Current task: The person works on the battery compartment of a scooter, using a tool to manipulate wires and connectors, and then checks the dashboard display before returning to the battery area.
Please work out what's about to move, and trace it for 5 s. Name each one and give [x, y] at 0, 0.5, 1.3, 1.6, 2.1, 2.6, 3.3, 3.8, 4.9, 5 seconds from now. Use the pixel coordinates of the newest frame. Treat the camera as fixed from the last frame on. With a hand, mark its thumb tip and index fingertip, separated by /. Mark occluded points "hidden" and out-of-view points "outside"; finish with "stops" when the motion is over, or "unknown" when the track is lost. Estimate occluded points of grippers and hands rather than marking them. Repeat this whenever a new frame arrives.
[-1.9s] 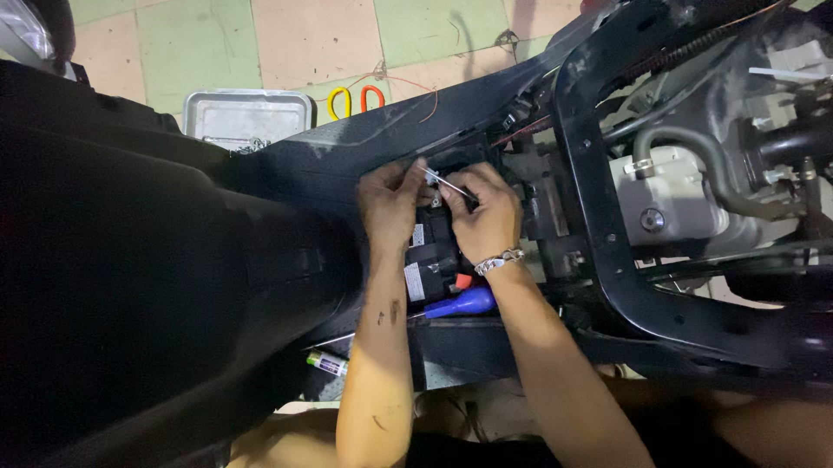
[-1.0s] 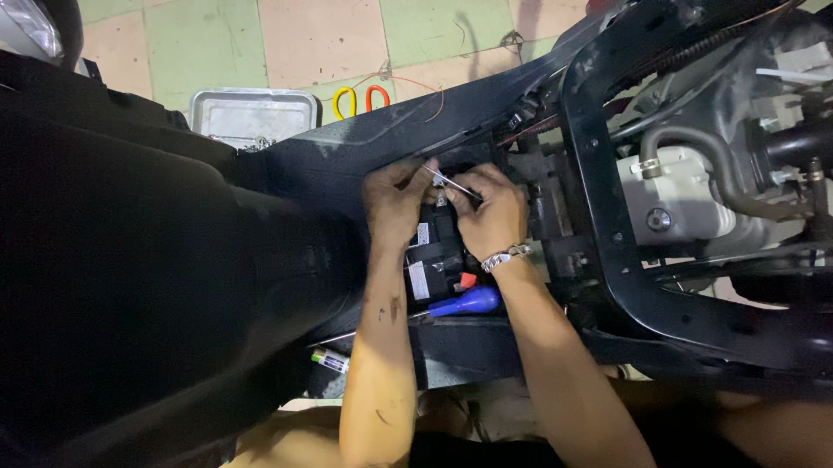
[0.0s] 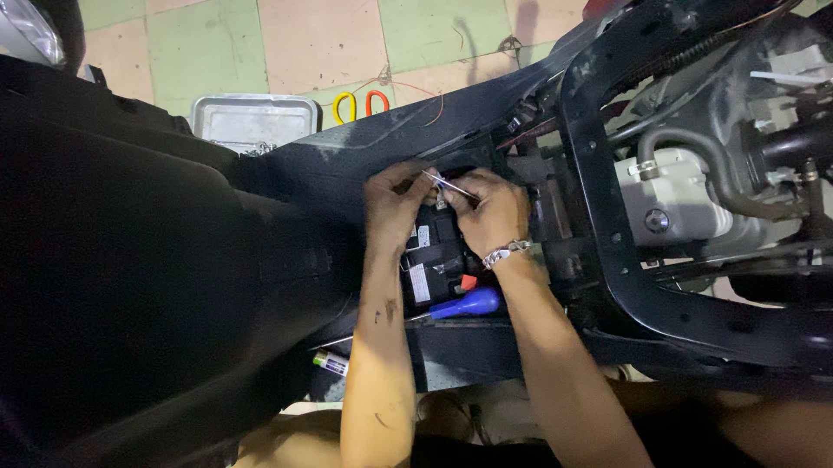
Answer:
thin metal pick tool: [457, 189] [452, 187] [454, 184] [489, 173] [500, 220] [492, 219] [467, 188] [497, 209] [478, 210] [495, 199]
white wire connector: [432, 175] [436, 180] [430, 173] [420, 163] [413, 160] [414, 162] [413, 165] [402, 169] stops
left hand: [433, 173]/[434, 169] [439, 179]/[437, 172] [429, 173]/[417, 160] [417, 162]/[413, 154] [411, 158]/[407, 146] [412, 161]/[411, 156] [412, 163]/[411, 157] [418, 166]/[400, 154] [423, 177]/[418, 164] [423, 176]/[417, 165]
right hand: [448, 191]/[453, 187] [448, 190]/[455, 186] [447, 185]/[451, 182] [496, 191]/[494, 181] [518, 256]/[520, 207] [501, 237]/[502, 220] [471, 190]/[476, 186] [496, 213]/[502, 203] [489, 208]/[490, 196] [493, 197]/[487, 197]

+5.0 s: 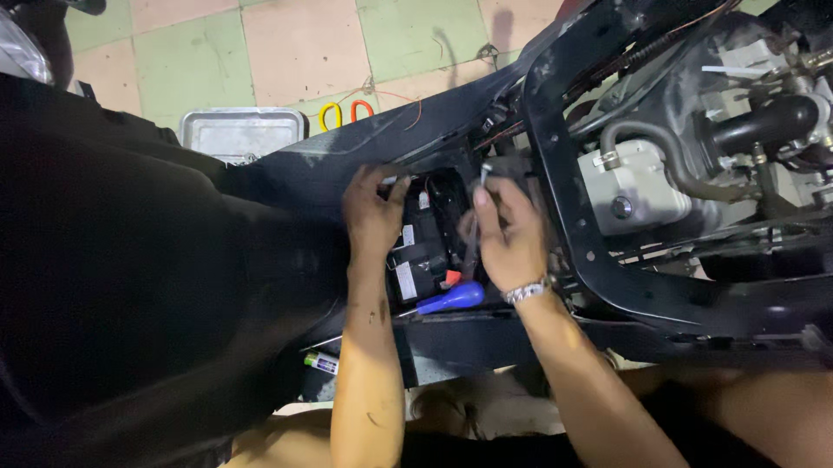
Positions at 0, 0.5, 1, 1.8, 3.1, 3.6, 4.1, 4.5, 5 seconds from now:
thin metal pick tool: [479, 198] [465, 205] [468, 193] [443, 183] [499, 207] [489, 211] [461, 167] [413, 89] [413, 97]
white wire connector: [389, 179] [385, 179] [382, 182] [379, 182] hidden hidden [424, 166] [396, 116] [394, 124]
left hand: [407, 181]/[400, 170] [403, 179]/[396, 170] [403, 180]/[395, 173] [401, 179]/[393, 173] [445, 181]/[431, 168] [441, 242]/[456, 205] [447, 197]/[440, 186] [416, 129]/[410, 133] [413, 137]/[408, 137]
right hand: [477, 196]/[472, 196] [464, 196]/[460, 192] [472, 188]/[468, 188] [446, 186]/[449, 181] [492, 206]/[498, 201] [498, 201]/[493, 206] [493, 199]/[504, 174] [473, 206]/[482, 172] [486, 184]/[503, 183]

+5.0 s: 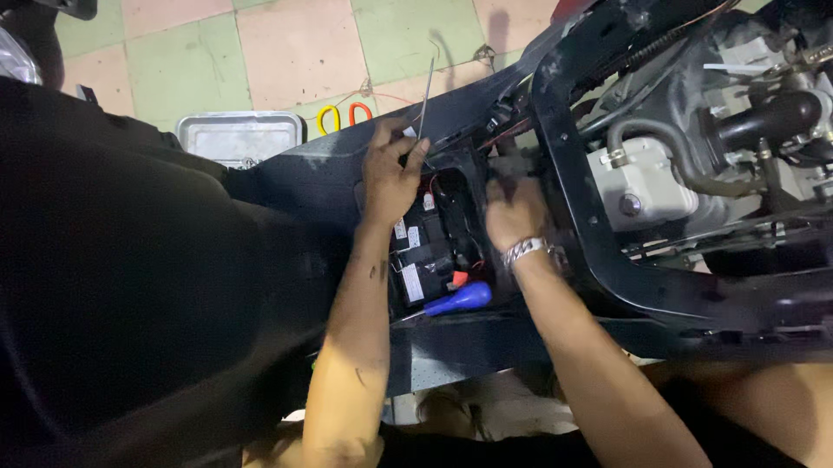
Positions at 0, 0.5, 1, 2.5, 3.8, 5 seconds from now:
thin metal pick tool: [424, 107] [418, 108] [414, 119] [499, 248] [454, 206] [445, 147]
white wire connector: [409, 133] [403, 136] [400, 140] [470, 182] stops
left hand: [425, 144]/[421, 144] [420, 146]/[415, 146] [415, 151]/[410, 150] [484, 275]/[478, 279] [430, 193]/[430, 194] [446, 164]/[444, 149]
right hand: [495, 186]/[510, 184] [475, 156]/[489, 159] [469, 136]/[483, 158] [506, 237]/[498, 218] [488, 234]/[480, 229] [473, 230]/[469, 220]

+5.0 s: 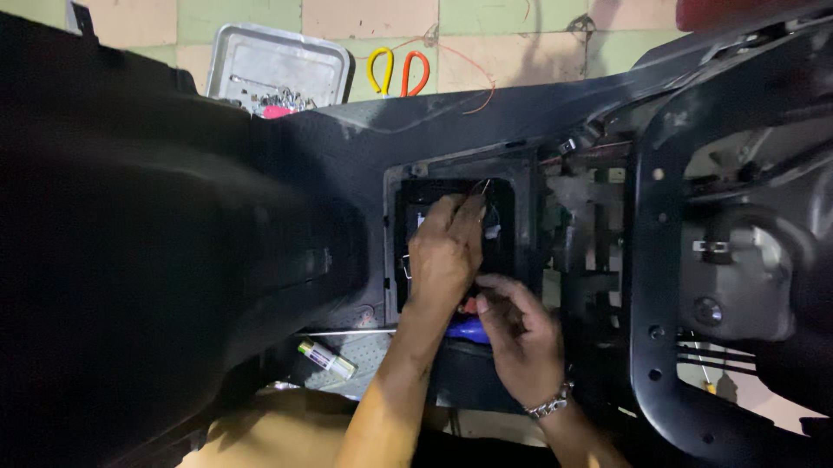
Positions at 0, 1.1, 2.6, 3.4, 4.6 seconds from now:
left hand: [476, 213]/[481, 193] [475, 221]/[481, 194] [493, 216]/[498, 185] [496, 217]/[506, 185] [489, 311]/[500, 287]
right hand: [480, 301]/[479, 282] [478, 303]/[478, 282] [485, 293]/[494, 270] [494, 291]/[504, 278] [500, 310]/[509, 260]

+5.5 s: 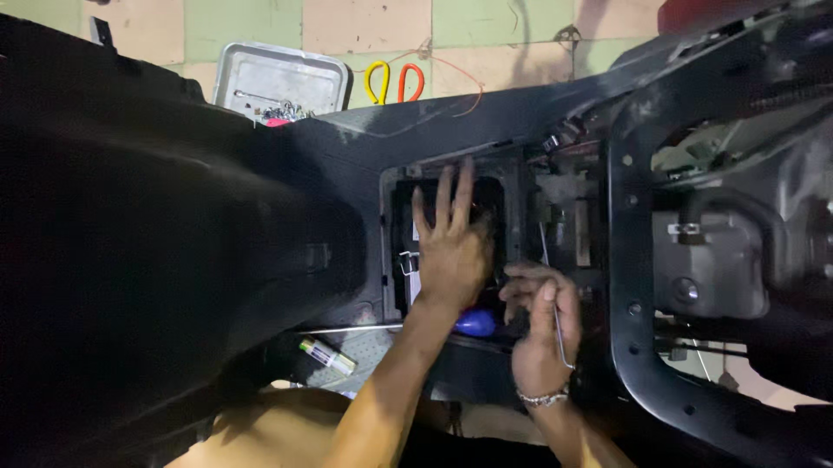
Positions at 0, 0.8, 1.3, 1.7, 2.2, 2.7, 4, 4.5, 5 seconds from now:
thin metal pick tool: [553, 296] [558, 285] [554, 315] [528, 305] [501, 227] [471, 210] hidden hidden hidden
white wire connector: hidden hidden hidden hidden [423, 115] [400, 96] [410, 97] [413, 47] outside
left hand: [487, 234]/[487, 219] [480, 222]/[467, 191] [480, 188]/[477, 189] [477, 235]/[472, 228] [448, 125]/[430, 79] [437, 113]/[411, 70] [439, 111]/[420, 71] [433, 197]/[414, 178] outside
right hand: [552, 285]/[525, 275] [557, 271]/[532, 244] [558, 282]/[532, 253] [524, 304]/[504, 288] [492, 258]/[483, 254] [467, 210]/[475, 200] [455, 276]/[461, 249] [447, 258]/[459, 216] [408, 190]/[414, 163]

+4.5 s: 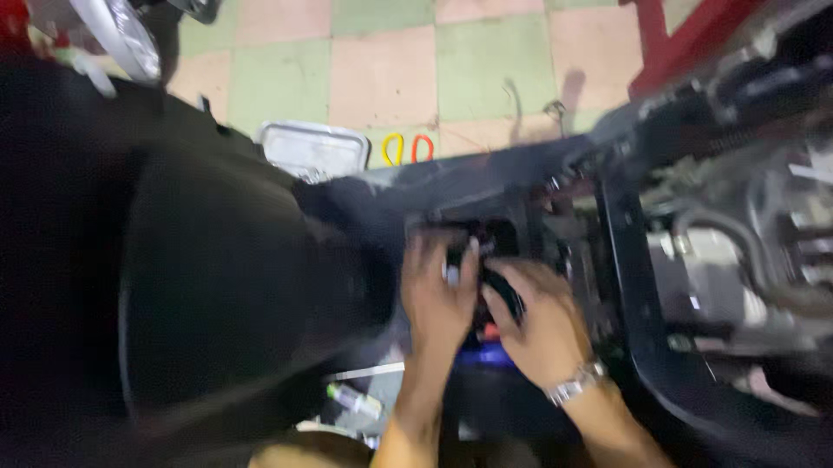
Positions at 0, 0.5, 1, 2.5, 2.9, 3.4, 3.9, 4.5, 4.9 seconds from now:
white wire connector: [449, 160] [454, 118] [454, 118] [494, 247] [494, 251] [500, 248] [506, 249] stops
yellow and orange handled scissors: [407, 151] [407, 151] [397, 169] [446, 315] [460, 298] [472, 277] [472, 272] [474, 278] [473, 282]
left hand: [472, 250]/[456, 239] [422, 85]/[422, 87] [401, 158]/[395, 155] [454, 325]/[446, 305] [476, 311]/[456, 288] [485, 293]/[464, 257] [485, 283]/[474, 256] [487, 290]/[482, 259] [486, 292]/[482, 262]
right hand: [488, 291]/[492, 260] [450, 250]/[452, 231] [451, 227]/[453, 217] [515, 216]/[509, 215] [513, 207]/[502, 223] stops

